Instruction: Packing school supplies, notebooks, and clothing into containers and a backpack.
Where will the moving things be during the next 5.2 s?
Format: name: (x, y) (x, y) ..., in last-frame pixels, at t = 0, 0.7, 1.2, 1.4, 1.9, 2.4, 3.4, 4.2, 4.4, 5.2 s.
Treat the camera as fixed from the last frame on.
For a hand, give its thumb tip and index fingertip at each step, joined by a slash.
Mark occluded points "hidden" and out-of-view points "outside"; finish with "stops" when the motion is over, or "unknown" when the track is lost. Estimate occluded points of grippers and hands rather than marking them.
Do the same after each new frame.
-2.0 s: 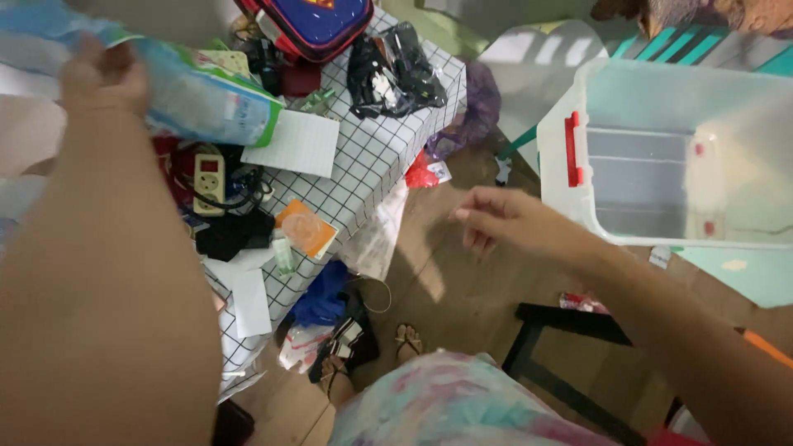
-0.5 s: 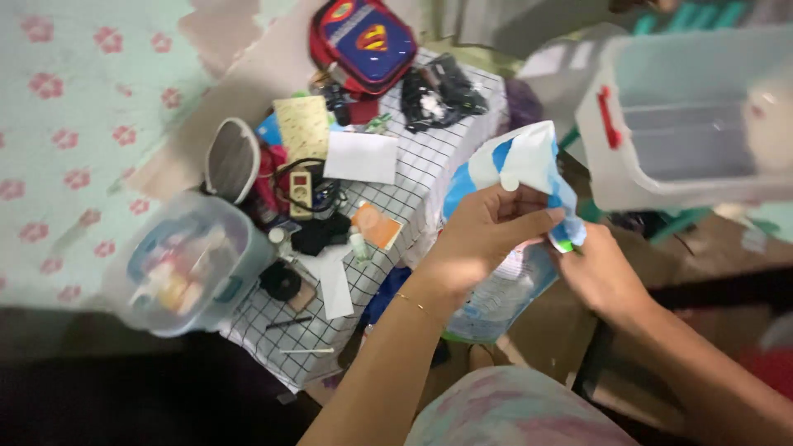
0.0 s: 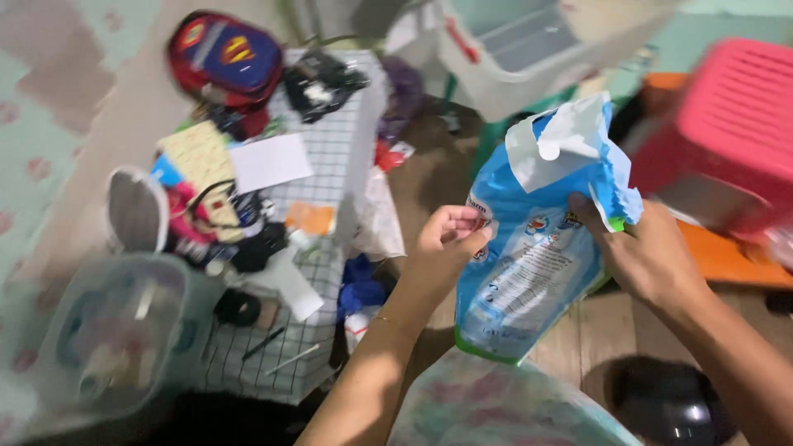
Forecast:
blue and green diaper pack: (539, 242) outside outside outside outside outside outside outside outside hidden
left hand: (489, 234)/(481, 220) outside outside outside outside outside outside outside outside (478, 208)/(482, 199)
right hand: (576, 204)/(583, 211) outside outside outside outside outside outside outside outside (534, 175)/(520, 167)

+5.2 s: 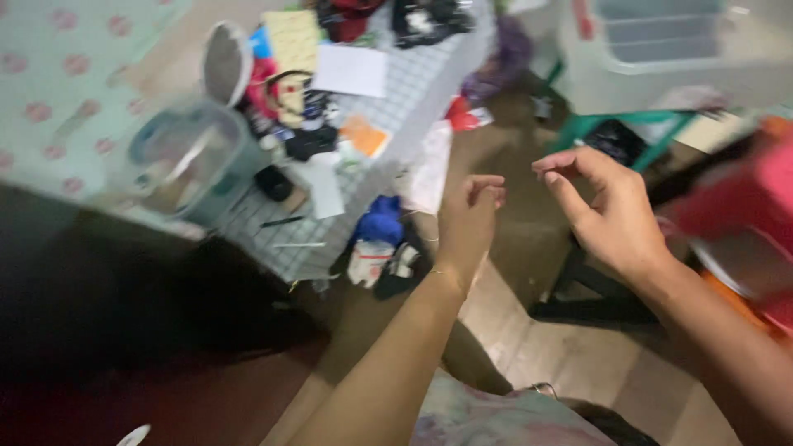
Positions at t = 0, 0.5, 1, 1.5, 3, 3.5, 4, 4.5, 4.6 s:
red and blue Superman backpack: (347, 10) (347, 10) (347, 10) (347, 10) (347, 10) outside outside outside outside
left hand: (491, 188)/(502, 182) (325, 175)/(334, 167) (283, 92)/(292, 87) outside outside outside outside outside outside
right hand: (552, 177)/(545, 163) (362, 153)/(357, 152) (345, 42)/(340, 48) outside outside outside outside outside outside

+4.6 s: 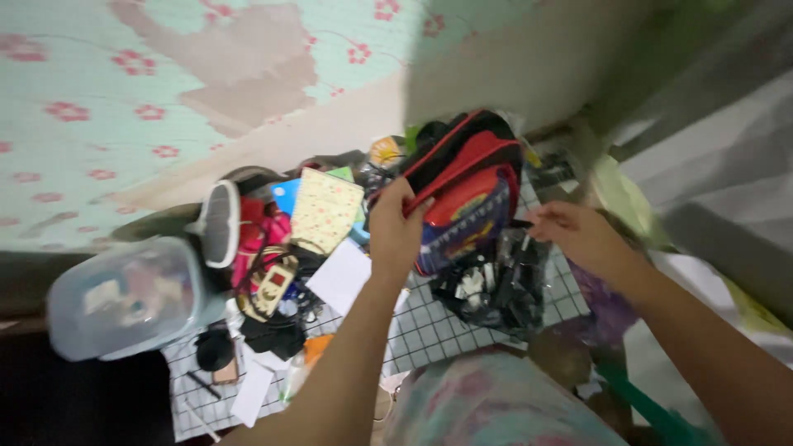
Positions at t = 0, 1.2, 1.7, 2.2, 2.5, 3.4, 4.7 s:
red and blue Superman backpack: (461, 198) outside outside outside outside outside hidden
left hand: (431, 200)/(406, 203) outside outside outside outside outside (385, 293)/(387, 295)
right hand: (540, 223)/(529, 219) outside outside unknown

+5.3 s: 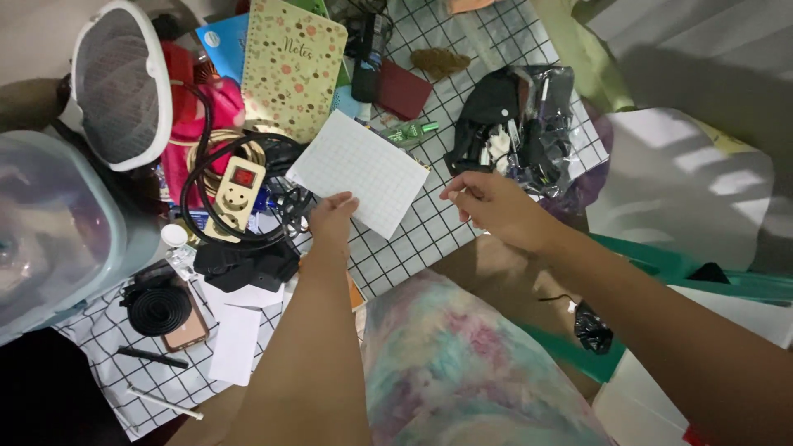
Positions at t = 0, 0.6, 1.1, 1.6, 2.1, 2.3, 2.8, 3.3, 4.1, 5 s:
purple math-pattern notebook: (358, 172) (489, 163) (528, 205) (636, 207) (677, 196) (709, 193) (553, 173) (480, 220) (411, 107) (417, 88)
cream floral spiral notebook: (292, 68) (292, 68) (292, 68) (292, 68) (292, 68) (292, 68) (292, 68) (292, 68) (280, 57) (291, 55)
blue and green book: (226, 46) (226, 46) (226, 46) (226, 46) (226, 46) (226, 46) (226, 46) (226, 46) (226, 46) (164, 28)
left hand: (357, 200)/(351, 193) (422, 217)/(404, 193) (474, 234)/(447, 199) (409, 237)/(478, 219) (763, 369)/(686, 269) outside (570, 298)/(434, 202) (461, 300)/(454, 254) (288, 92)/(274, 80) (259, 71)/(272, 64)
right hand: (451, 199)/(443, 202) (573, 160)/(554, 152) (669, 239)/(605, 248) outside/(736, 248) outside/(770, 249) outside (766, 253)/(701, 232) (584, 227)/(574, 182) (448, 93)/(440, 95) (448, 73)/(437, 70)

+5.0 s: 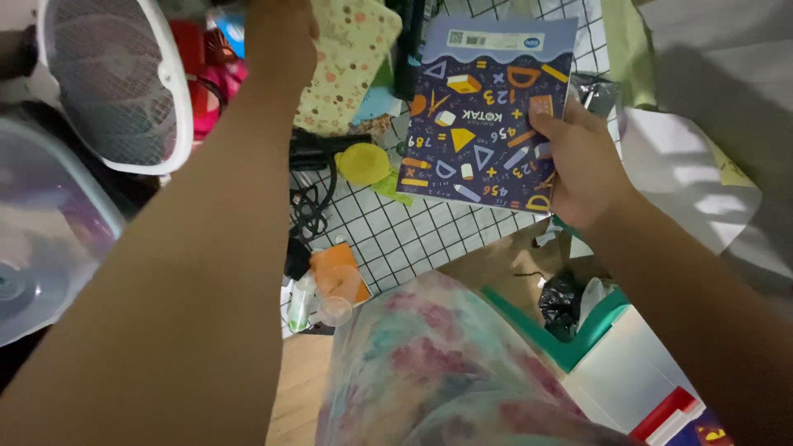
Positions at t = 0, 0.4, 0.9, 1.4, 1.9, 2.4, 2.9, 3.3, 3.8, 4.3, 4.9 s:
red and blue Superman backpack: (709, 434) (709, 434) (709, 434) (709, 434) (709, 434) (709, 434) (709, 434) (709, 434) (709, 434) outside outside
purple math-pattern notebook: (486, 114) (543, 148) (647, 231) outside outside outside outside outside outside outside outside
cream floral spiral notebook: (347, 62) (423, 114) (536, 305) (732, 383) outside outside outside hidden hidden hidden hidden
blue and green book: hidden (460, 267) (537, 347) (680, 389) outside outside outside outside outside outside hidden
left hand: (319, 80)/(334, 74) (382, 111)/(406, 106) (542, 217)/(562, 136) outside/(753, 273) outside outside outside outside outside outside outside
right hand: (535, 108)/(520, 102) (599, 151)/(586, 133) (729, 220)/(695, 207) outside outside outside outside outside outside outside outside

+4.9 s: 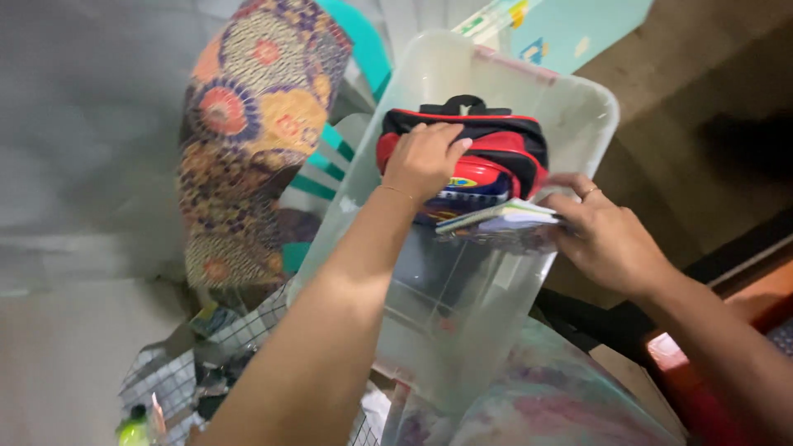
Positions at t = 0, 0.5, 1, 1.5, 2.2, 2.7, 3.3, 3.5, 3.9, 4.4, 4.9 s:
red and blue Superman backpack: (465, 161) (445, 174) (461, 172) (455, 169) (453, 174) (490, 159) (497, 151) (496, 147) (503, 144) (503, 153) (483, 170)
purple math-pattern notebook: (498, 225) (485, 245) (458, 232) (472, 217) (476, 215) (489, 216) (473, 231) (475, 254) (490, 268) (489, 277) (558, 249)
cream floral spiral notebook: hidden hidden hidden hidden hidden hidden hidden hidden (552, 308) (560, 313) (492, 290)
left hand: (467, 147)/(458, 133) (402, 174)/(402, 167) (446, 193)/(444, 185) (374, 185)/(376, 184) (375, 202)/(375, 210) (443, 163)/(436, 172) (438, 155)/(429, 163) (451, 154)/(443, 162) (473, 162)/(467, 175) (456, 169)/(460, 179) (442, 212)/(424, 151)
right hand: (551, 237)/(543, 216) (533, 248)/(528, 236) (493, 229)/(481, 220) (494, 200)/(481, 192) (501, 199)/(487, 189) (518, 200)/(506, 183) (504, 211)/(513, 196) (490, 187)/(501, 185) (464, 180)/(490, 162) (472, 175)/(487, 178) (573, 149)/(572, 158)

